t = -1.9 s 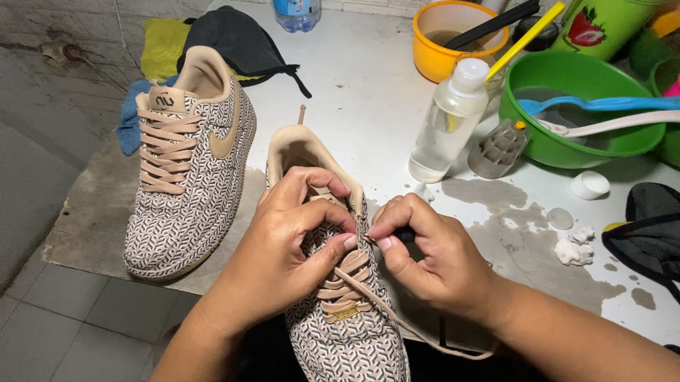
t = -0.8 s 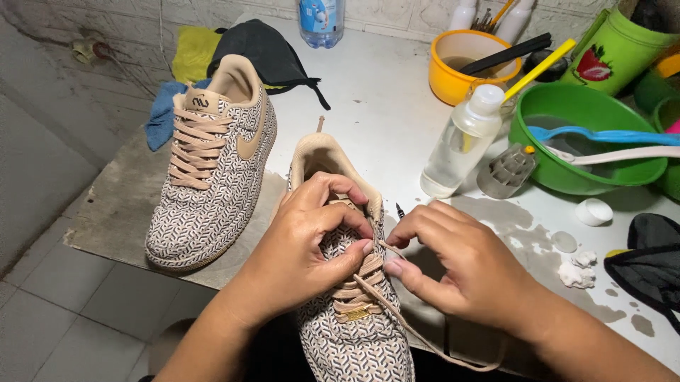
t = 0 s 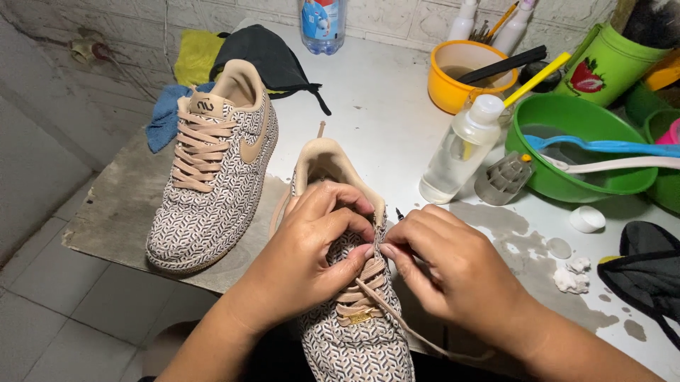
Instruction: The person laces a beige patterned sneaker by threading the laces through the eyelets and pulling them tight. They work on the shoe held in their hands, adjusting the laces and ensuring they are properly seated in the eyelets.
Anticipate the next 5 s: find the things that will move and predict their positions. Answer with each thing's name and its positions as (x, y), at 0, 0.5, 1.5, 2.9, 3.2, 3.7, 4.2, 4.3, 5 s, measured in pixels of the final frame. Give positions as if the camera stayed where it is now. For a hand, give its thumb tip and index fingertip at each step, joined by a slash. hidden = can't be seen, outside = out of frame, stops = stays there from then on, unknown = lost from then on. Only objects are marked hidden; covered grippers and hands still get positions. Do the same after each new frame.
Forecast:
beige patterned sneaker: (351, 276) (353, 277) (351, 277) (348, 288) (346, 289) (343, 295) stops
right hand: (385, 251)/(393, 252) (413, 268)/(395, 246) (403, 252)/(403, 241) (395, 232)/(396, 268) (390, 245)/(395, 258) (392, 245)/(399, 257) (393, 243)/(403, 262) (393, 242)/(405, 262) (393, 254)/(395, 238)

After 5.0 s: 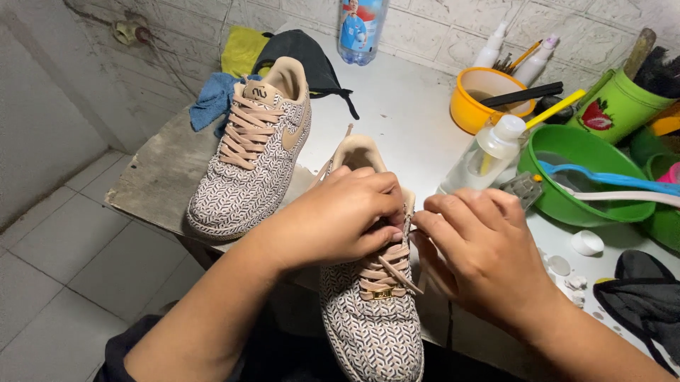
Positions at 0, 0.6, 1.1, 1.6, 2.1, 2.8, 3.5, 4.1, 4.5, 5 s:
beige patterned sneaker: (372, 271) (373, 272) (374, 256) (378, 261) (382, 260) (379, 261) (374, 263) stops
beige shoelace: (387, 267) (385, 260) (357, 241) (386, 253) (385, 255) (381, 239) (386, 223) (391, 239) (380, 248) (367, 238)
left hand: (394, 236)/(392, 222) (379, 222)/(395, 212) (93, 258)/(96, 266) (358, 218)/(345, 185) (361, 223)/(350, 226) (325, 205)/(320, 233) (323, 190)/(337, 182) (308, 152)/(307, 157) (212, 168)/(230, 173) (197, 158)/(194, 145)
right hand: (417, 241)/(420, 227) (422, 236)/(424, 246) (426, 245)/(428, 255) (433, 263)/(434, 267) (408, 252)/(410, 240) (410, 239)/(391, 216) (450, 200)/(447, 205) (494, 193)/(476, 202) (419, 209)/(403, 213) (388, 243)/(389, 247)

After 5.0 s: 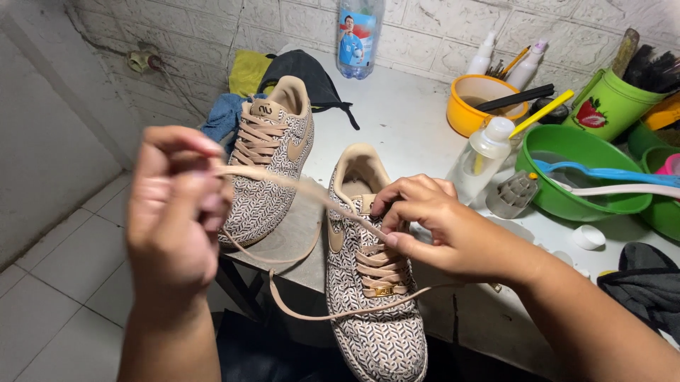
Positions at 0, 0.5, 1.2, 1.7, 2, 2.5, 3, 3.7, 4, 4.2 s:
beige patterned sneaker: (374, 263) (377, 267) (374, 265) (376, 264) (376, 264) (361, 277) stops
beige shoelace: (367, 233) (392, 263) (380, 267) (385, 261) (384, 261) (388, 257) (369, 260) (207, 359) (299, 278) (294, 289)
left hand: (212, 166)/(210, 155) (376, 252)/(397, 229) (381, 240)/(376, 233) (384, 232)/(383, 242) (384, 238)/(380, 244) (370, 249)/(378, 247) (305, 211)/(332, 240) outside/(273, 330) (238, 206)/(281, 217) (287, 232)/(301, 265)
right hand: (387, 239)/(389, 244) (416, 258)/(396, 245) (399, 253)/(399, 248) (409, 272)/(395, 245) (396, 258)/(392, 255) (419, 271)/(404, 274) (373, 192)/(341, 163) (274, 271)/(257, 245) (321, 235)/(297, 231) (315, 266)/(292, 248)

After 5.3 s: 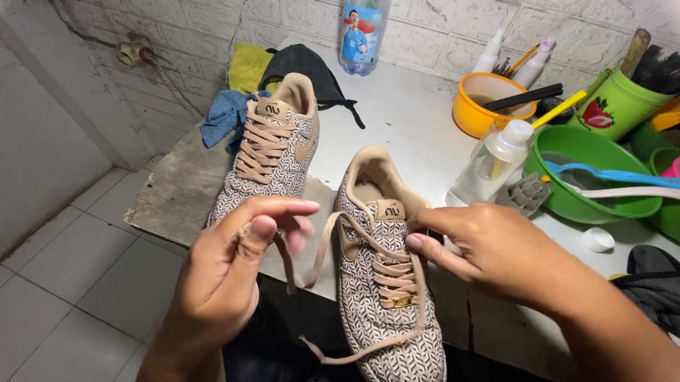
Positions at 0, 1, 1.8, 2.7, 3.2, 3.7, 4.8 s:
beige patterned sneaker: (388, 267) (423, 256) (421, 252) (420, 266) (421, 267) (473, 287) (467, 280)
beige shoelace: (385, 257) (423, 252) (421, 251) (422, 256) (422, 256) (422, 256) (468, 275)
left hand: (266, 219)/(314, 212) (382, 237)/(376, 242) (386, 239)/(377, 240) (383, 242)/(375, 238) (393, 248)/(384, 242) (437, 276)/(429, 273) (450, 274)/(437, 247)
right hand: (417, 243)/(420, 235) (473, 226)/(469, 225) (419, 224)/(406, 213) (451, 205)/(438, 205) (426, 212)/(440, 211) (490, 214)/(487, 215) (502, 254)/(500, 235)

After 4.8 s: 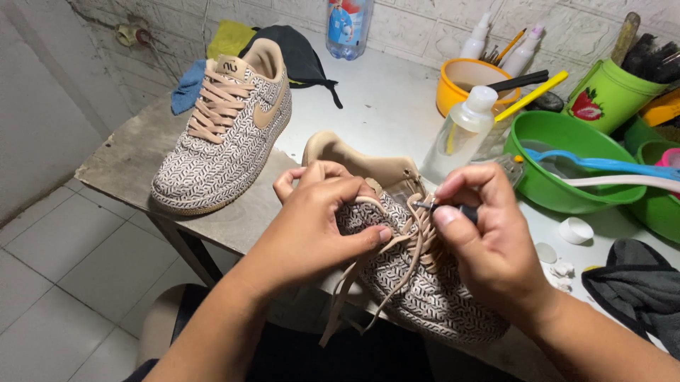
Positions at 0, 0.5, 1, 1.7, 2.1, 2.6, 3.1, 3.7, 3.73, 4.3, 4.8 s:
beige patterned sneaker: (406, 242) (394, 235) (385, 234) (387, 235) (388, 234) (388, 234) (387, 234) (387, 233) (387, 233) (380, 225) (385, 232)
beige shoelace: (410, 240) (387, 247) (386, 244) (393, 245) (389, 248) (387, 250) (382, 255) (389, 250) (389, 250) (375, 263) (380, 255)
small black pointed tool: (455, 212) (432, 244) (424, 246) (441, 242) (432, 250) (427, 249) (427, 246) (425, 246) (425, 246) (422, 245) (418, 243)
right hand: (444, 215)/(446, 196) (415, 247)/(410, 235) (409, 246)/(404, 233) (422, 246)/(416, 237) (417, 255)/(410, 244) (414, 249)/(403, 238) (414, 253)/(408, 233) (414, 254)/(409, 230) (414, 255)/(409, 230) (405, 254)/(396, 231) (407, 248)/(406, 237)

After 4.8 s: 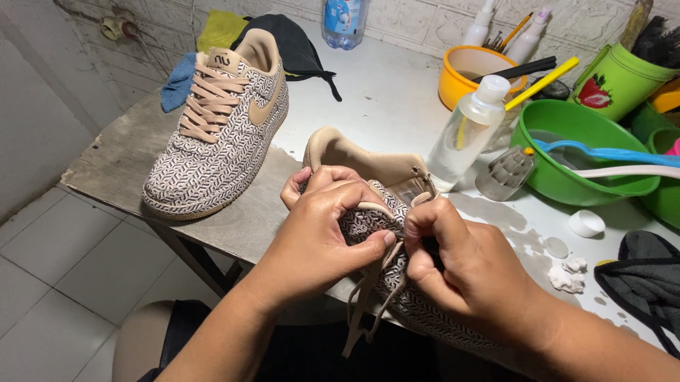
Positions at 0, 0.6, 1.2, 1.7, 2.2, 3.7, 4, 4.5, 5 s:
beige patterned sneaker: (393, 236) (395, 241) (392, 233) (392, 235) (392, 235) (383, 222) (392, 232) (389, 230) (385, 225)
beige shoelace: (389, 260) (398, 254) (389, 258) (388, 262) (388, 257) (371, 277) (391, 260) (389, 261) (383, 266)
small black pointed tool: (429, 247) (445, 243) (428, 247) (428, 247) (431, 250) hidden (436, 250) (430, 255) hidden
right hand: (417, 252)/(416, 240) (423, 248)/(424, 239) (420, 256)/(414, 246) (408, 243)/(418, 222) (417, 249)/(410, 233) (398, 259)/(398, 243) (422, 256)/(422, 244) (417, 261)/(418, 247) (405, 258)/(401, 241)

